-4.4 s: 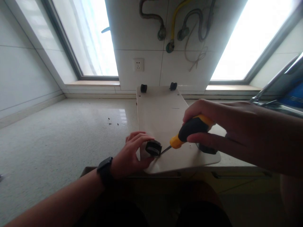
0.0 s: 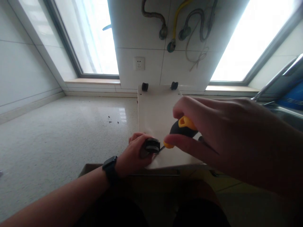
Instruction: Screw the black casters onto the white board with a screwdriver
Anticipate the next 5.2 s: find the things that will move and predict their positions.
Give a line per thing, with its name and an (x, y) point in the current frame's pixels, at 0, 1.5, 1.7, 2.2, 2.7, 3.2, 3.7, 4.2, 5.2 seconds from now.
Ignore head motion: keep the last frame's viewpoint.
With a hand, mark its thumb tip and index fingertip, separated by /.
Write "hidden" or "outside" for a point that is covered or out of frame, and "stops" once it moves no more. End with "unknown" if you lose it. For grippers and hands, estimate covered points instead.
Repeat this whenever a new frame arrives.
yellow and black screwdriver: (175, 132) (180, 131) (181, 126) (190, 127) (208, 120) (178, 128) (162, 133) (162, 134) (167, 134)
black swivel caster: (152, 146) (153, 139) (154, 140) (154, 141) (153, 135) (154, 134) (154, 135) (154, 136) (157, 135)
left hand: (153, 153)/(154, 142) (153, 147)/(155, 137) (154, 147)/(154, 137) (154, 148)/(153, 137) (149, 142)/(153, 128) (149, 143)/(146, 122) (149, 143)/(149, 123) (149, 142)/(150, 124) (151, 147)/(152, 126)
right hand: (171, 140)/(173, 123) (173, 133)/(185, 125) (177, 129)/(186, 120) (184, 123)/(195, 118) (194, 120)/(189, 115) (152, 137)/(152, 131) (152, 137)/(152, 134) (152, 138)/(151, 135) (153, 132)/(155, 131)

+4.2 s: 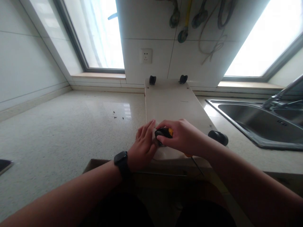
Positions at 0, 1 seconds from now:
left hand: (156, 141)/(157, 122) (158, 146)/(159, 123)
right hand: (160, 137)/(158, 133) (161, 131)/(163, 129)

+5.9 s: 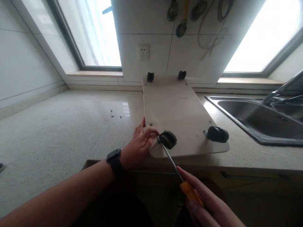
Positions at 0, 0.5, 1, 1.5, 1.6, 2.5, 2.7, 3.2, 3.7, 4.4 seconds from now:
yellow and black screwdriver: (188, 190) (207, 145) (228, 95) (168, 99) (167, 100) (166, 99) (168, 99) (181, 120) (181, 132) (178, 135)
black swivel caster: (168, 139) (167, 139) (167, 139) (167, 139) (167, 139) (167, 139) (167, 139) (166, 138) (165, 134) (160, 135)
left hand: (153, 137)/(158, 135) (152, 137)/(157, 131) (152, 135)/(151, 121) (154, 138)/(150, 120) (154, 138)/(150, 120) (162, 148)/(151, 118) (163, 148)/(150, 119) (163, 150)/(150, 119) (161, 148)/(150, 119) (161, 148)/(151, 120)

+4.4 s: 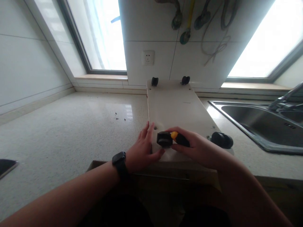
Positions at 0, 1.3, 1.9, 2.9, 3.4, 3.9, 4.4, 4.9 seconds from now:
small dark screw: (117, 119) hidden (116, 119) (162, 145) stops
left hand: (165, 152)/(155, 124) (121, 116)/(123, 113) (117, 119)/(117, 120) (160, 147)/(160, 147) (160, 148)/(161, 147) (163, 148)/(162, 147) (163, 146)/(162, 147) (162, 145)/(161, 147)
right hand: (171, 146)/(165, 135) (173, 143)/(169, 131) stops

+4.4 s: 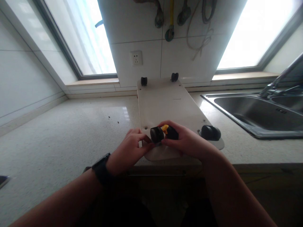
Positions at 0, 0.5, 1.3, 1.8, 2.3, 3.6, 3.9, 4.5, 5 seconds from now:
yellow and black screwdriver: (171, 132) (171, 132) (171, 132) (171, 132) (172, 132) hidden hidden (212, 150) (203, 151)
black swivel caster: (157, 135) (157, 134) (157, 134) (157, 134) (158, 134) (161, 142) (162, 141) (163, 139) (161, 136)
left hand: (154, 145)/(153, 146) (153, 144)/(152, 146) (155, 144)/(151, 145) (154, 144)/(151, 144) (145, 139)/(147, 132) (147, 144)/(154, 138) (147, 144)/(153, 138) (145, 144)/(156, 136) (146, 144)/(155, 139)

